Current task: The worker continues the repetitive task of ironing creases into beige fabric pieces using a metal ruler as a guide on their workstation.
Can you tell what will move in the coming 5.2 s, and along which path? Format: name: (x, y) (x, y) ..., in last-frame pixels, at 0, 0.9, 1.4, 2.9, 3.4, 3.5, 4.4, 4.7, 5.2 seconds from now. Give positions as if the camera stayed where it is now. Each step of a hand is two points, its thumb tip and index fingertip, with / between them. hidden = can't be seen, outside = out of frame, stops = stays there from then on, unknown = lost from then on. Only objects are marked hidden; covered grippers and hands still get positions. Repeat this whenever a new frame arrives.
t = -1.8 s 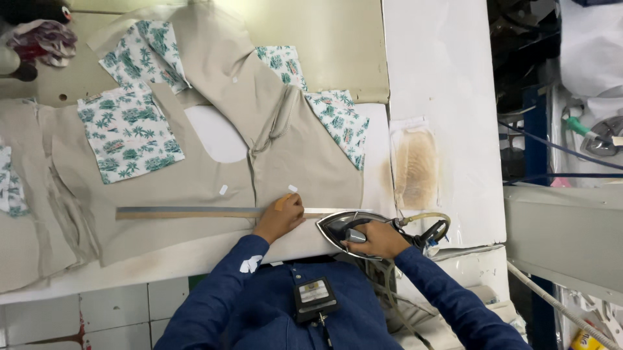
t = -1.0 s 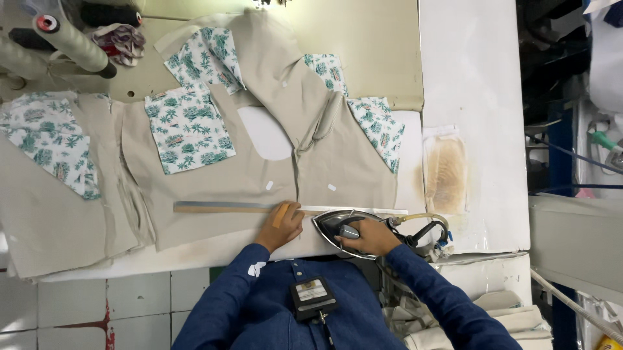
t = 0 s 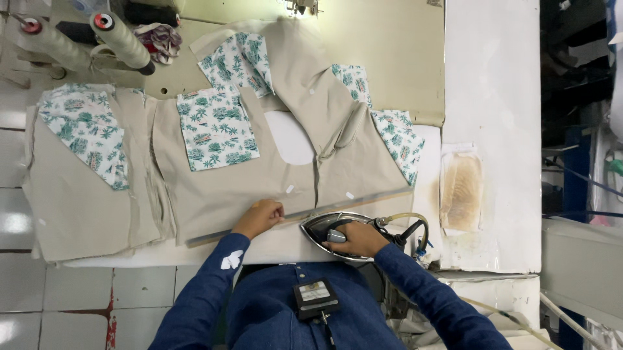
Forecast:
steam iron: (340, 235) (334, 235) (316, 233) (265, 236) (228, 237) (224, 237) (179, 237) (272, 232) (462, 225)
long metal ruler: (300, 216) (283, 218) (283, 220) (291, 215) (285, 215) (284, 215) (289, 215) (289, 215) (294, 224)
left hand: (283, 225)/(282, 221) (294, 230)/(303, 217) (278, 228)/(274, 225) (229, 233)/(220, 233) (188, 238)/(181, 240) (184, 237)/(180, 240) (119, 213)/(116, 213) (254, 205)/(256, 201) (303, 228)/(305, 227)
right hand: (326, 251)/(341, 247) (321, 251)/(335, 247) (303, 252)/(316, 244) (250, 255)/(267, 246) (211, 253)/(232, 243) (208, 255)/(229, 244) (154, 266)/(180, 254) (241, 249)/(262, 238) (482, 202)/(471, 225)

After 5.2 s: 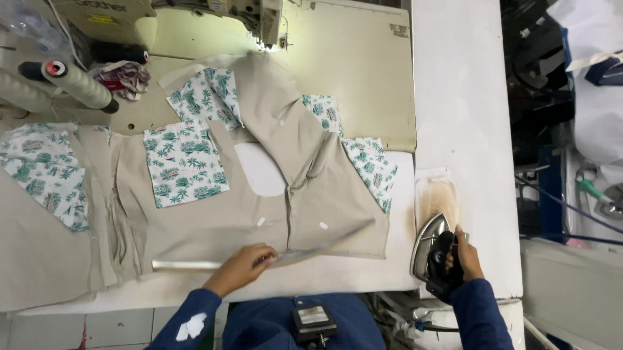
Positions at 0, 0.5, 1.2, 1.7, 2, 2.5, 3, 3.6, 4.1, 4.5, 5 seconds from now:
steam iron: (436, 255) (441, 226) stops
long metal ruler: (268, 260) (250, 280) (250, 280) (250, 280) (250, 280) (250, 280) (250, 280) (258, 278) (241, 257) (273, 244) (276, 243)
beige shorts with floral pockets: (282, 194) (279, 181) (275, 189) (328, 209) (301, 163) (274, 198) (268, 181) (271, 207) stops
left hand: (272, 266)/(276, 265) (193, 151)/(177, 128) (220, 217)/(218, 216) (327, 149)/(319, 139) (212, 180)/(199, 173) (195, 159)/(163, 151) (177, 224)/(181, 238) (184, 261)/(163, 254) (226, 270)/(215, 266) (276, 253)/(265, 245) (366, 269)/(367, 269)
right hand: (455, 230)/(447, 253) (306, 170)/(306, 147) (272, 208)/(277, 191) (374, 233)/(380, 215) (450, 259)/(456, 251) (387, 141)/(398, 130) (366, 199)/(371, 208) (355, 270)/(362, 252) (302, 270)/(297, 263) (371, 269)/(370, 259) (377, 278)/(379, 265)

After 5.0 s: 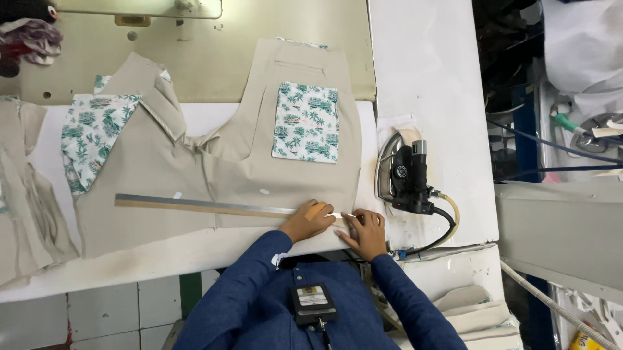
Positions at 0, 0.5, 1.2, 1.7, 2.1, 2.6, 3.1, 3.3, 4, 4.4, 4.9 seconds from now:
steam iron: (403, 173) (403, 171) (376, 237) (327, 236) (275, 236) (260, 236) (233, 235) (230, 234) (212, 238) (182, 241) (152, 246)
long metal ruler: (234, 208) (238, 211) (239, 213) (247, 210) (243, 213) (253, 215) (251, 212) (250, 205) stops
left hand: (329, 225)/(330, 225) (332, 227)/(335, 227) (333, 226)/(335, 226) (277, 226)/(268, 224) (231, 228)/(227, 223) (224, 222)/(219, 222) (193, 228)/(191, 227) (191, 242)/(185, 232) (176, 236)/(169, 234) (157, 239)/(148, 241) (141, 236)/(138, 235)
right hand: (342, 234)/(344, 220) (378, 192)/(381, 179) (366, 249)/(378, 245) (314, 254)/(326, 245) (258, 255)/(278, 249) (238, 252)/(258, 242) (209, 253)/(234, 245) (206, 255)/(231, 245) (188, 257)/(214, 246) (158, 262)/(189, 248) (118, 266)/(156, 253)

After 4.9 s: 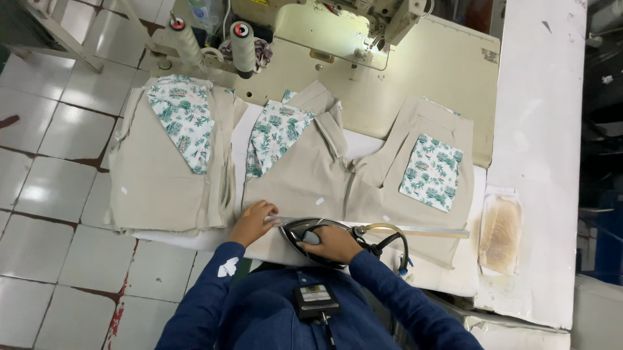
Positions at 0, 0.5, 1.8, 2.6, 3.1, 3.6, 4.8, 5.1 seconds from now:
steam iron: (317, 240) (323, 241) (273, 231) (260, 231) (405, 282) (479, 241) (497, 258) (497, 258)
long metal ruler: (360, 227) (334, 225) (341, 224) (341, 224) (354, 226) (334, 218) (324, 258) (324, 258)
left hand: (280, 226)/(277, 224) (237, 227)/(237, 222) (218, 214)/(224, 208) (217, 220)/(219, 215) (327, 223)/(329, 220) (331, 224)/(321, 221) (298, 215)/(300, 213) (305, 217)/(301, 207)
right hand: (294, 248)/(311, 246) (302, 250)/(316, 247) (242, 246)/(262, 238) (237, 248)/(257, 240) (421, 262)/(427, 280) (513, 222)/(518, 236) (374, 224)/(376, 224) (378, 224)/(378, 225)

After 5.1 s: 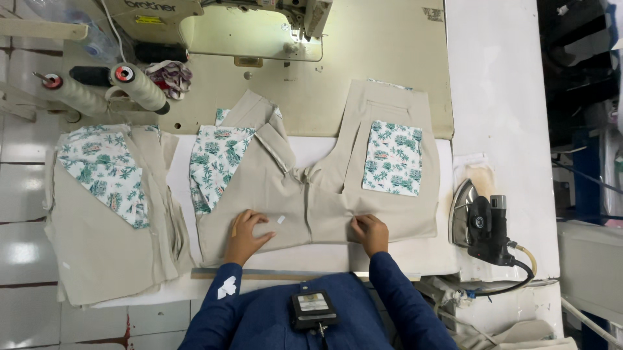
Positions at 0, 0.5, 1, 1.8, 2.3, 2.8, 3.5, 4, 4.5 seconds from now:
beige shorts with floral pockets: (316, 192) (316, 192) (316, 192) (316, 192) (316, 192) (316, 191) (313, 175) (287, 161) (298, 185)
left hand: (275, 239)/(268, 229) (275, 238)/(267, 228) (277, 239)/(269, 228) (276, 238)/(268, 229) (274, 191)/(269, 188) (250, 132)/(249, 127) (241, 141)/(234, 130) (231, 110)/(226, 106) (318, 253)/(321, 242)
right hand: (354, 224)/(354, 223) (367, 217)/(369, 218) (281, 225)/(285, 224) (281, 232)/(284, 225) (257, 228)/(258, 224) (391, 144)/(389, 132) (405, 147)/(409, 151) (379, 168)/(377, 162) (332, 261)/(347, 251)

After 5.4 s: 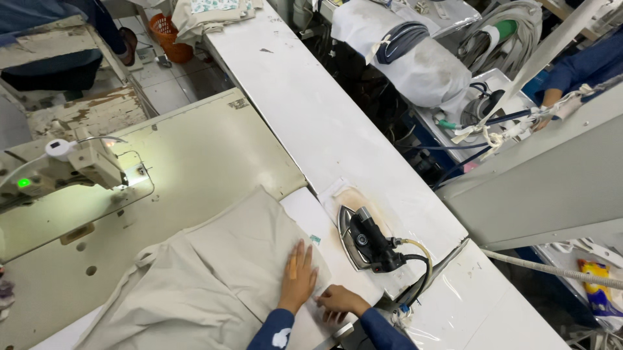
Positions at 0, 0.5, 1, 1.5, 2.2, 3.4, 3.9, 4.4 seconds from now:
steam iron: (367, 239) (362, 241) (328, 290) (313, 250) (371, 221) stops
beige shorts with floral pockets: (209, 292) (205, 313) (202, 293) (202, 293) (221, 258) outside outside hidden
left hand: (318, 271)/(316, 250) (278, 333)/(283, 326) outside (218, 295)/(224, 288) (283, 255)/(284, 252) (232, 338)/(249, 326) (268, 335)/(285, 326) (227, 348)/(235, 331)
right hand: (315, 298)/(320, 311) (355, 215)/(358, 224) (312, 279)/(334, 292) (294, 234)/(311, 250) (349, 226)/(363, 211) outside outside unknown

